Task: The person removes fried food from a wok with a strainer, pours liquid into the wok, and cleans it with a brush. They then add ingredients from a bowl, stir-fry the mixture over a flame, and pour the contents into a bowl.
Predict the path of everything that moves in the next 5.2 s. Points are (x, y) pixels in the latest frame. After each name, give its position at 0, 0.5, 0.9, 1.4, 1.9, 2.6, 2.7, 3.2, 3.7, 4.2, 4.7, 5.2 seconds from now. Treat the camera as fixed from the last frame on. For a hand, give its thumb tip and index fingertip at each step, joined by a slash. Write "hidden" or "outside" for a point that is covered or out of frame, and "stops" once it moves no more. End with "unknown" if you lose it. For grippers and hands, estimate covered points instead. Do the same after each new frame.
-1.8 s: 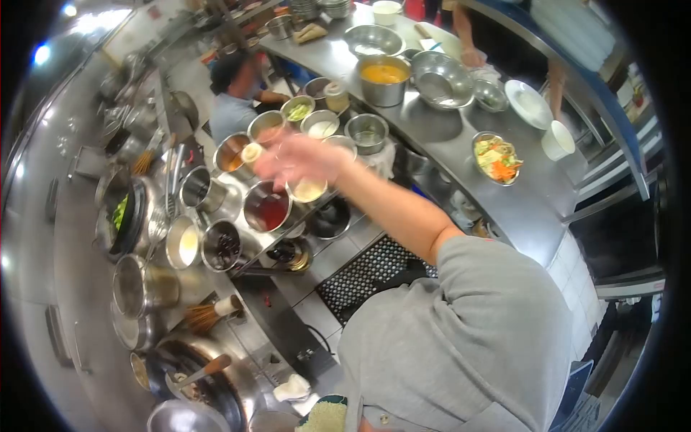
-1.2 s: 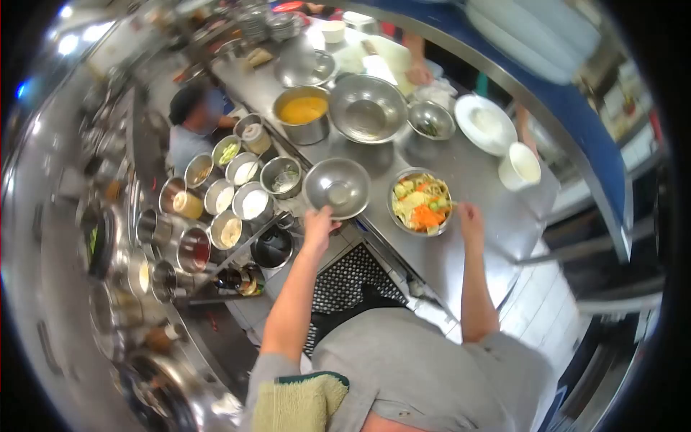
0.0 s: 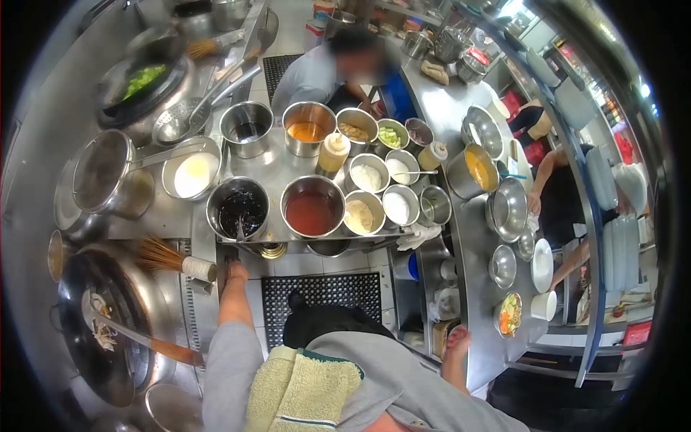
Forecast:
left hand: (245, 272)/(238, 265) (248, 261)/(239, 259) (250, 260)/(242, 258) (300, 309)/(292, 306) (331, 321)/(329, 324) (428, 217)/(417, 203) (447, 193)/(422, 176) (330, 357)/(323, 349) (281, 404)/(270, 381) (257, 408)/(242, 391) (261, 402)/(258, 395) (250, 411)/(246, 404)
right hand: (466, 329)/(459, 326) (429, 314)/(425, 318) (414, 316)/(415, 316) (411, 260)/(412, 259) (421, 241)/(420, 249) (400, 269)/(399, 268) (394, 275)/(393, 273) (399, 274)/(383, 273) unknown

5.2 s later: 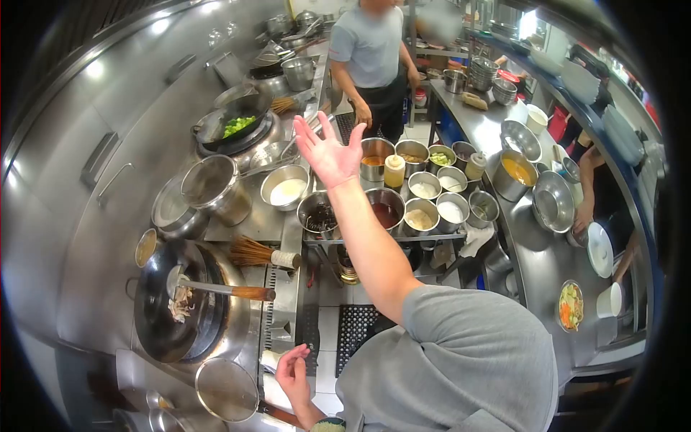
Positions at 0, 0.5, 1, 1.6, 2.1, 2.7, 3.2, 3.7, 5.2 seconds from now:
steel ladle with wooden handle: (216, 288) (216, 288) (216, 288) (211, 268) (196, 279) (236, 283) stops
left hand: (300, 359)/(299, 349) (291, 354)/(289, 340) (265, 385)/(260, 374) (243, 333)/(234, 324) (207, 300)/(197, 295) (213, 304)/(205, 301) (219, 308)/(203, 300) (216, 310)/(203, 300) (221, 307)/(220, 316)
right hand: (367, 124)/(319, 113) (360, 100)/(311, 114) (241, 285)/(237, 262) (234, 279)/(225, 274) (227, 287)/(214, 279) (273, 300)/(252, 280) stops

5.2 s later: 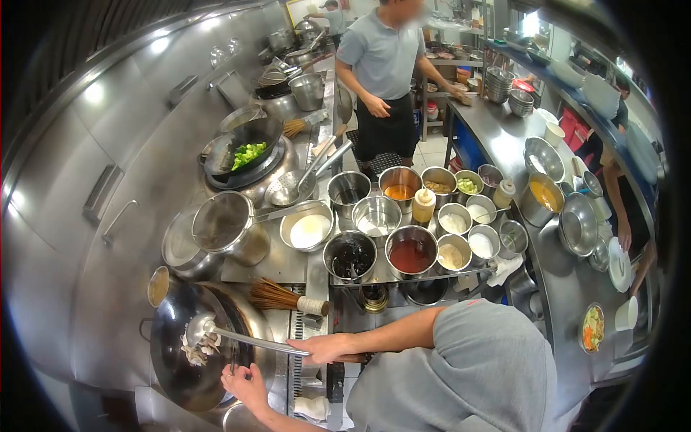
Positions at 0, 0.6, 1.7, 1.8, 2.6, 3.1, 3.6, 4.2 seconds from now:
steel ladle with wooden handle: (261, 342) (262, 341) (213, 342) (216, 343) (249, 348) (268, 350) (433, 217) (473, 186)
left hand: (252, 368)/(251, 377) (253, 370)/(253, 383) (240, 374)/(223, 367) (243, 378)/(226, 370) (335, 397)/(327, 386) (354, 394)/(352, 383) (412, 348)/(408, 340) (434, 328)/(429, 322)
right hand: (304, 361)/(285, 336) (305, 357)/(283, 335) (253, 358)/(230, 336) (256, 360)/(234, 339) (264, 370)/(260, 364) (295, 363)/(279, 363) (506, 245)/(467, 241) (486, 197)/(479, 196)

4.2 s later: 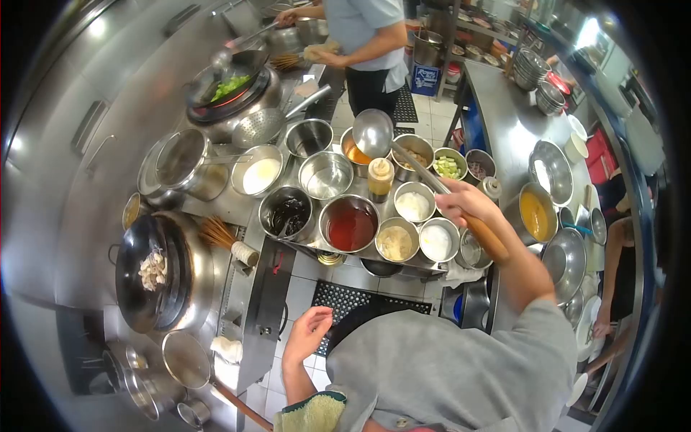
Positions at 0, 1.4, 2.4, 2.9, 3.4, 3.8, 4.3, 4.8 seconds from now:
steel bowl for chopped vegetables: (525, 387) (525, 387) (525, 387) (525, 387) (525, 387) (524, 386) (283, 341) (110, 319)
steel ladle with wooden handle: (426, 178) (436, 167) (146, 278) (149, 282) (147, 283) (146, 285) (145, 287) (148, 271)
left hand: (331, 320)/(331, 312) (336, 324)/(335, 316) (235, 357)/(239, 349) (252, 363)/(257, 354) (355, 380)/(359, 375) (421, 426)/(425, 420) (277, 374)/(280, 351) (121, 332)/(112, 324)
right hand: (438, 197)/(432, 192) (453, 170)/(453, 174) (157, 284)/(158, 275) (168, 296)/(163, 281) (471, 384)/(464, 378) (520, 406)/(517, 403) (318, 346)/(322, 346) (169, 260)/(161, 250)

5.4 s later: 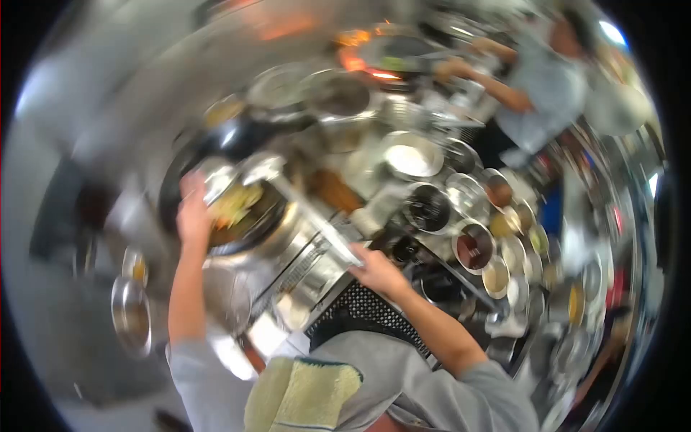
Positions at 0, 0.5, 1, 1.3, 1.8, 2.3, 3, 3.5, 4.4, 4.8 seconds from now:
steel bowl for chopped vegetables: (214, 181) (443, 304) (521, 429) (541, 425) (541, 425) hidden hidden hidden hidden hidden
steel ladle with wooden handle: (318, 224) (468, 298) (497, 389) (494, 381) (444, 318) (317, 190) (292, 183) (306, 198) (286, 196) (279, 199)
folded white cloth: (292, 310) (292, 310) (292, 310) (292, 310) (289, 310) (282, 307) (250, 241) (268, 251) (263, 249) (265, 245)
left hand: (197, 201)/(193, 175) (404, 310)/(407, 296) (501, 418)/(498, 418) (455, 388)/(456, 382) (302, 318)/(264, 313) (279, 303)/(287, 297) (238, 225)/(251, 221) (259, 232)/(266, 225) (256, 240)/(261, 248) (258, 236)/(263, 245)
right hand: (351, 267)/(349, 248) (457, 374)/(467, 331) (493, 428)/(488, 407) (491, 416)/(486, 397) (463, 362)/(447, 340) (322, 214)/(318, 208) (340, 205)/(314, 183) (350, 219)/(320, 193) (333, 222)/(307, 193) (316, 223)/(294, 199)

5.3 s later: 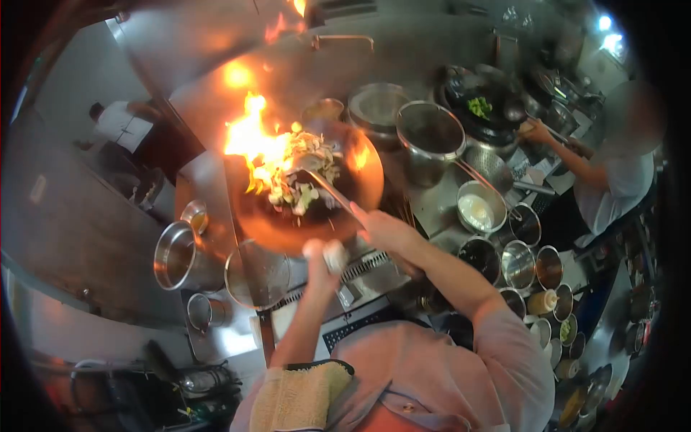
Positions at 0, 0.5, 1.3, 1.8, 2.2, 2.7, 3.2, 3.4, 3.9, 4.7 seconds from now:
steel ladle with wooden handle: (340, 200) (358, 215) (376, 222) (355, 211) (363, 211) (376, 107) (383, 95) (387, 102) (380, 159) (376, 181)
folded white cloth: (328, 254) (312, 228) (341, 229) (282, 245) (300, 200) (308, 300) (309, 282) (311, 289) (312, 297) hidden
left hand: (320, 241)/(329, 242) (310, 228)/(319, 225) (305, 227)/(314, 224) (312, 248)/(320, 244) (306, 220)/(314, 215) (304, 318)/(306, 315) (315, 301)/(312, 297) (327, 302)/(313, 296) (331, 306)/(313, 300) (348, 278)/(330, 252)
right hand: (366, 236)/(359, 206) (384, 246)/(373, 216) (395, 252)/(376, 218) (382, 257)/(376, 219) (378, 259)/(382, 234) (370, 109)/(371, 113) (388, 85)/(391, 89) (388, 92)/(392, 96) (385, 171)/(383, 168) (376, 212)/(374, 185)

